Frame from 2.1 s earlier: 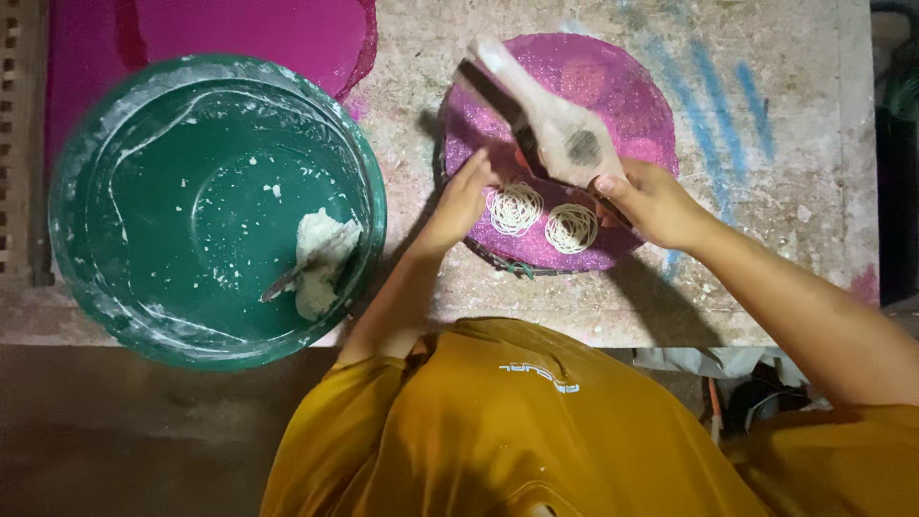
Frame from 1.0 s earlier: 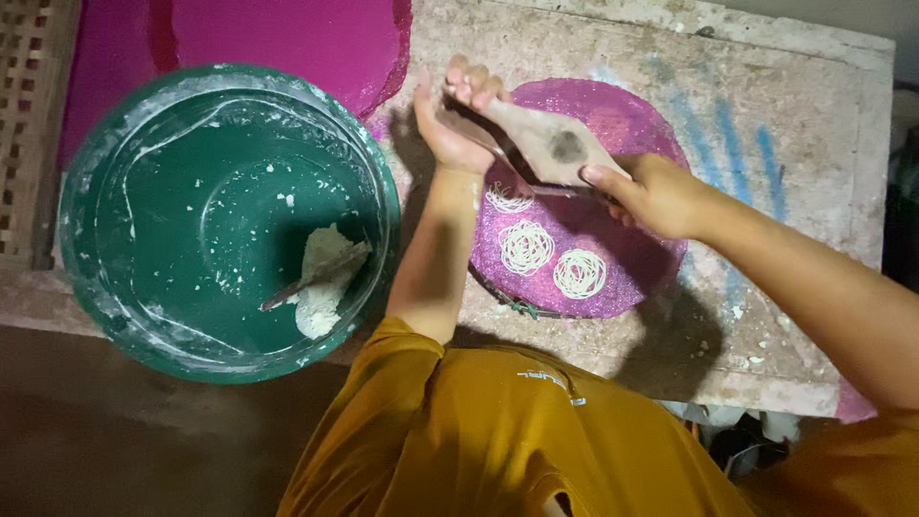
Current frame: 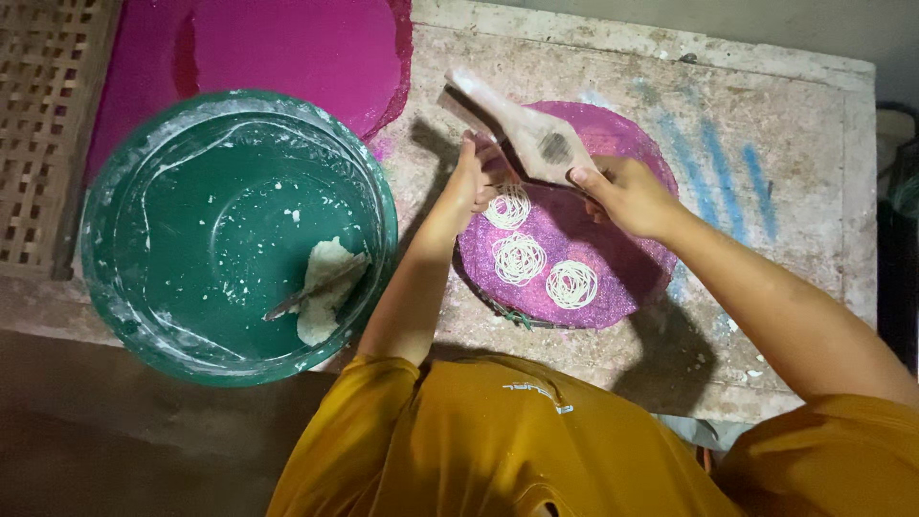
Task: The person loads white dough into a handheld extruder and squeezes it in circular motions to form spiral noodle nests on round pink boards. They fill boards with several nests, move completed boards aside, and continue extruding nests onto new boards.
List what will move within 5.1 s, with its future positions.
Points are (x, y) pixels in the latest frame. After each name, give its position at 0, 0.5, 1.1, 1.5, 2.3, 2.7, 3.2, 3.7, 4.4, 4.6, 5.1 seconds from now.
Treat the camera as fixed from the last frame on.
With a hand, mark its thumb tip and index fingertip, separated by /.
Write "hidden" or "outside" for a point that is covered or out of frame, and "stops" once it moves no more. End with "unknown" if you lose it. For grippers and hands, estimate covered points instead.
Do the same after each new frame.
wooden handheld dough extruder: (540, 149) (558, 139) (545, 105) (539, 104) (556, 83) (584, 94) (585, 196) (579, 191) (608, 182) (604, 184) (631, 175)
left hand: (466, 135)/(501, 147) (461, 111)/(474, 96) (433, 33)/(459, 53) (429, 26)/(457, 46) (479, 63)/(500, 93) (503, 125)/(489, 97) (465, 113)/(503, 136) (467, 109)/(498, 137) (537, 137)/(575, 167) (542, 146)/(574, 176) (566, 183)/(558, 156)
right hand: (575, 172)/(587, 197) (607, 154)/(596, 202) (578, 114)/(593, 150) (571, 114)/(590, 152) (590, 108)/(597, 131) (620, 127)/(624, 156) (626, 212)/(631, 230) (616, 211)/(622, 218) (653, 203)/(662, 233) (648, 207)/(656, 236) (667, 205)/(668, 234)

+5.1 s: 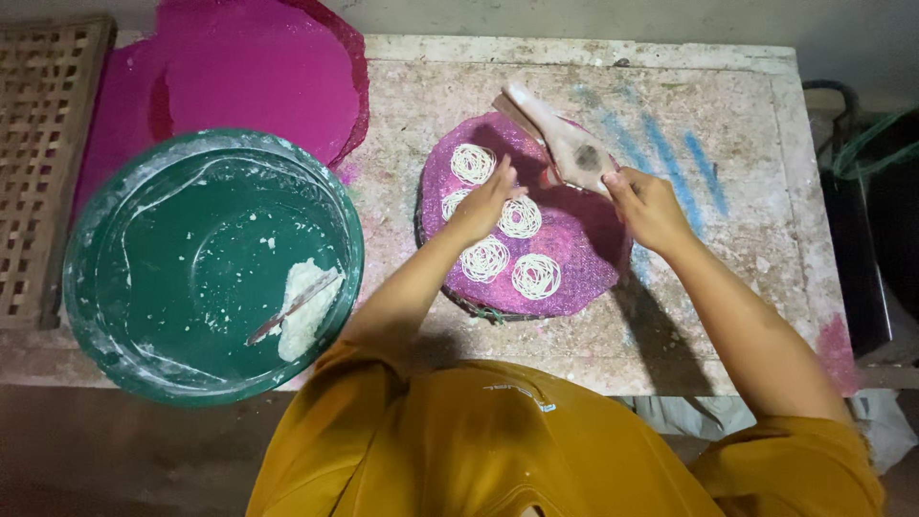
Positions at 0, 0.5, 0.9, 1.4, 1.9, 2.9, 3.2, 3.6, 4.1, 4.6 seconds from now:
wooden handheld dough extruder: (572, 154) (504, 200) (331, 429) (199, 378) (177, 279) (157, 302) (101, 271) (124, 259) (140, 268) (18, 282)
wooden dough spatula: (293, 307) (293, 307) (293, 307) (293, 307) (293, 307) (126, 223) (152, 220) (220, 204) (228, 238) (254, 276)
lump of white dough: (307, 309) (307, 309) (307, 309) (307, 309) (307, 309) (307, 309) (307, 309) (307, 309) (307, 309) (268, 305)
left hand: (515, 170)/(507, 149) (473, 237)/(473, 194) (344, 403)/(363, 393) (167, 386)/(190, 363) (177, 336)/(195, 325) (139, 352)/(139, 324) (113, 320)/(130, 307) (133, 313)/(148, 304) (145, 324)/(155, 310) (76, 325)/(50, 286)
right hand: (608, 176)/(616, 206) (552, 246)/(559, 229) (368, 427)/(372, 357) (225, 404)/(266, 371) (215, 255)/(202, 210) (154, 239)/(114, 215) (181, 243)/(139, 220) (227, 237)/(218, 216) (231, 254)/(218, 235) (246, 272)/(246, 264)

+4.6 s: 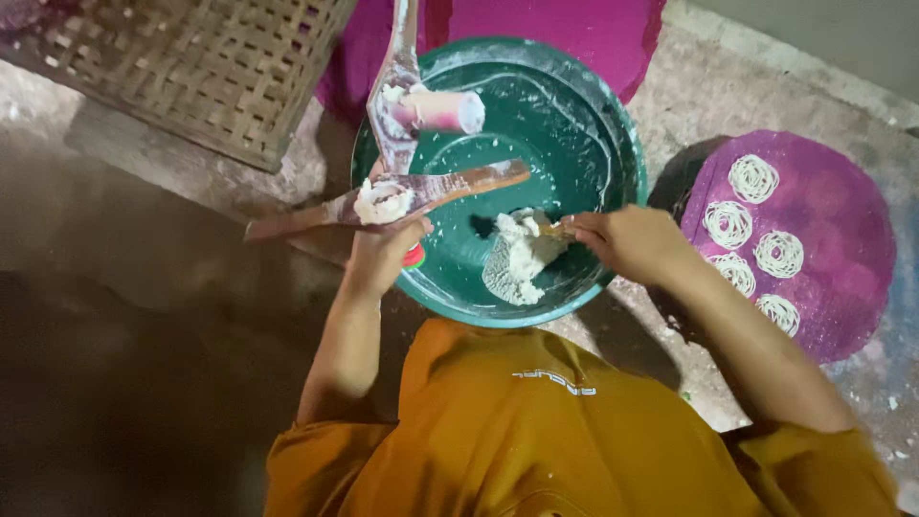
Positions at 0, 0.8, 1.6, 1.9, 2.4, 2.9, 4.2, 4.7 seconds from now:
wooden handheld dough extruder: (395, 161) (434, 220) (500, 222) (496, 204) (466, 143) (468, 124) (497, 188) (464, 145)
wooden dough spatula: (546, 230) (512, 274) (527, 238) (536, 218) (498, 154) (522, 181) (539, 213) (541, 190)
left hand: (427, 224)/(413, 175) (452, 235)/(414, 201) (527, 250)/(524, 202) (510, 236)/(507, 179) (478, 172)/(451, 121) (484, 148)/(426, 78) (506, 221)/(495, 173) (495, 186)/(442, 98)
right hand: (580, 232)/(569, 221) (541, 285)/(536, 279) (568, 271)/(559, 256) (625, 255)/(610, 241) (561, 225)/(544, 171) (553, 218)/(541, 184) (602, 253)/(579, 234) (581, 235)/(566, 192)

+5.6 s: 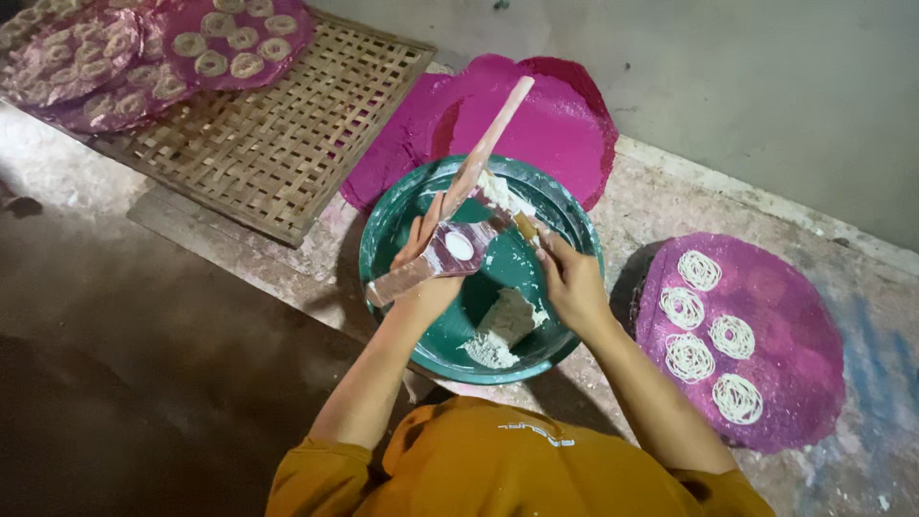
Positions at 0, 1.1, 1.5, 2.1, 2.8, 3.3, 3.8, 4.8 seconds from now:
wooden handheld dough extruder: (459, 223) (667, 349) (751, 423) outside outside (847, 439) (824, 402) (835, 404)
wooden dough spatula: (520, 223) (488, 337) stops
round pink mesh board: (740, 342) (740, 342) (740, 342) (740, 342) (738, 343) (765, 334) stops
left hand: (471, 253)/(454, 207) (612, 387)/(622, 348) (722, 441)/(734, 402) (663, 380)/(629, 333) (638, 338)/(637, 300) (799, 301)/(836, 294) (762, 288)/(774, 302) (765, 309)/(780, 341)
right hand: (540, 249)/(535, 221) (779, 337)/(739, 264) (807, 459)/(846, 405) outside/(914, 448) outside outside/(825, 487) (870, 466)/(833, 503) (888, 457)/(860, 483)

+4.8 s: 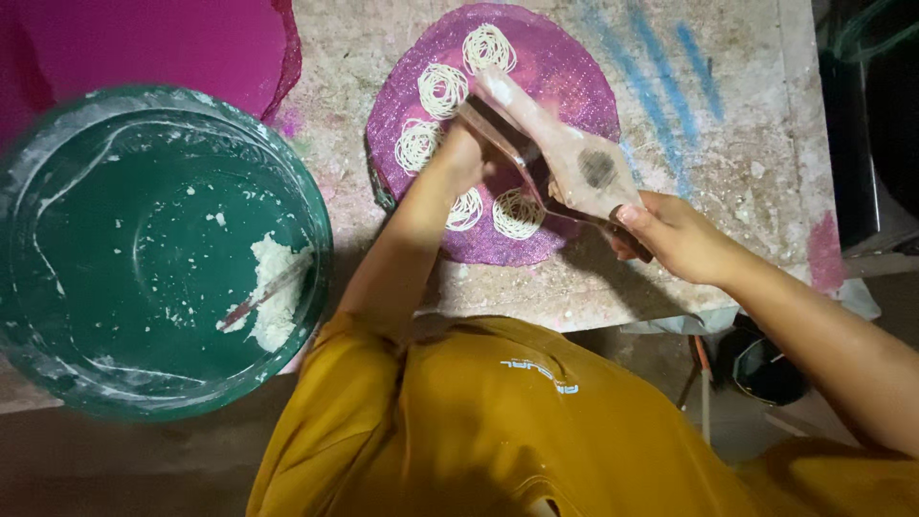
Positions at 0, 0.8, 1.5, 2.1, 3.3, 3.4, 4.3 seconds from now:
wooden handheld dough extruder: (574, 172) (577, 181) (579, 98) (595, 90) (541, 42) (553, 43) (576, 16)
left hand: (491, 93)/(520, 121) (447, 57)/(522, 38) outside/(480, 22) (494, 22)/(531, 33) outside outside outside/(515, 18)
right hand: (621, 206)/(616, 235) (644, 186)/(606, 214) (620, 126)/(637, 172) (640, 117)/(648, 160) (587, 57)/(600, 100) (593, 56)/(611, 104) (622, 36)/(632, 78)

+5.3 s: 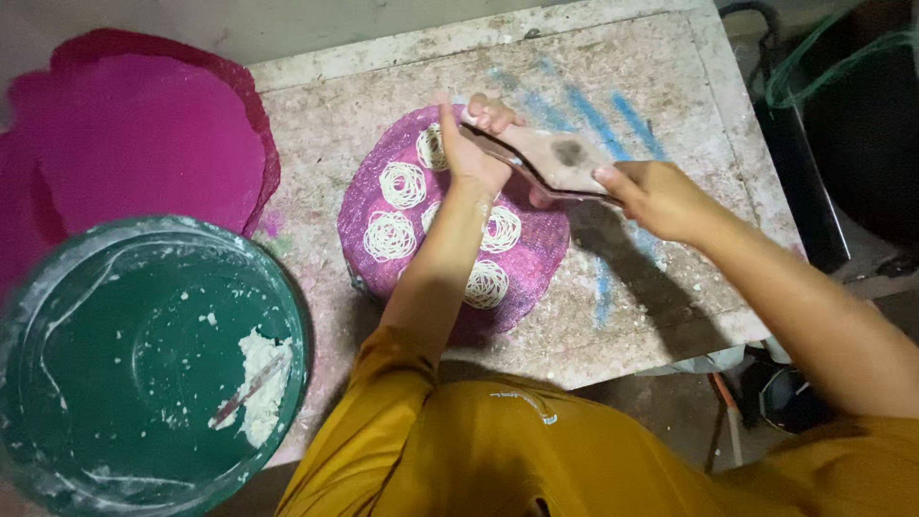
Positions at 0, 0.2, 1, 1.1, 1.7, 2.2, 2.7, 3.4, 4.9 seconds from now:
wooden handheld dough extruder: (553, 161) (542, 166) (571, 142) (577, 147) (625, 128) (458, 332) outside (34, 437) (8, 452)
wooden dough spatula: (248, 389) (248, 389) (248, 389) (248, 389) (248, 389) (248, 389) (248, 389) (248, 389) (164, 444)
lump of white dough: (261, 386) (261, 386) (261, 386) (261, 386) (261, 386) (261, 386) (261, 386) (261, 386) (115, 491)
left hand: (435, 91)/(471, 117) (432, 95)/(466, 125) (467, 86)/(499, 95) (481, 99)/(521, 109) (541, 176)/(536, 127) (536, 344)/(532, 337) outside (94, 461)/(93, 452) (45, 441)/outside
right hand: (598, 177)/(612, 206) (584, 178)/(601, 195) (615, 158)/(633, 179) (625, 160)/(642, 188) (668, 159)/(663, 193) (556, 379)/(581, 295) outside/(382, 507) (223, 368)/(200, 356) (122, 481)/(120, 453)

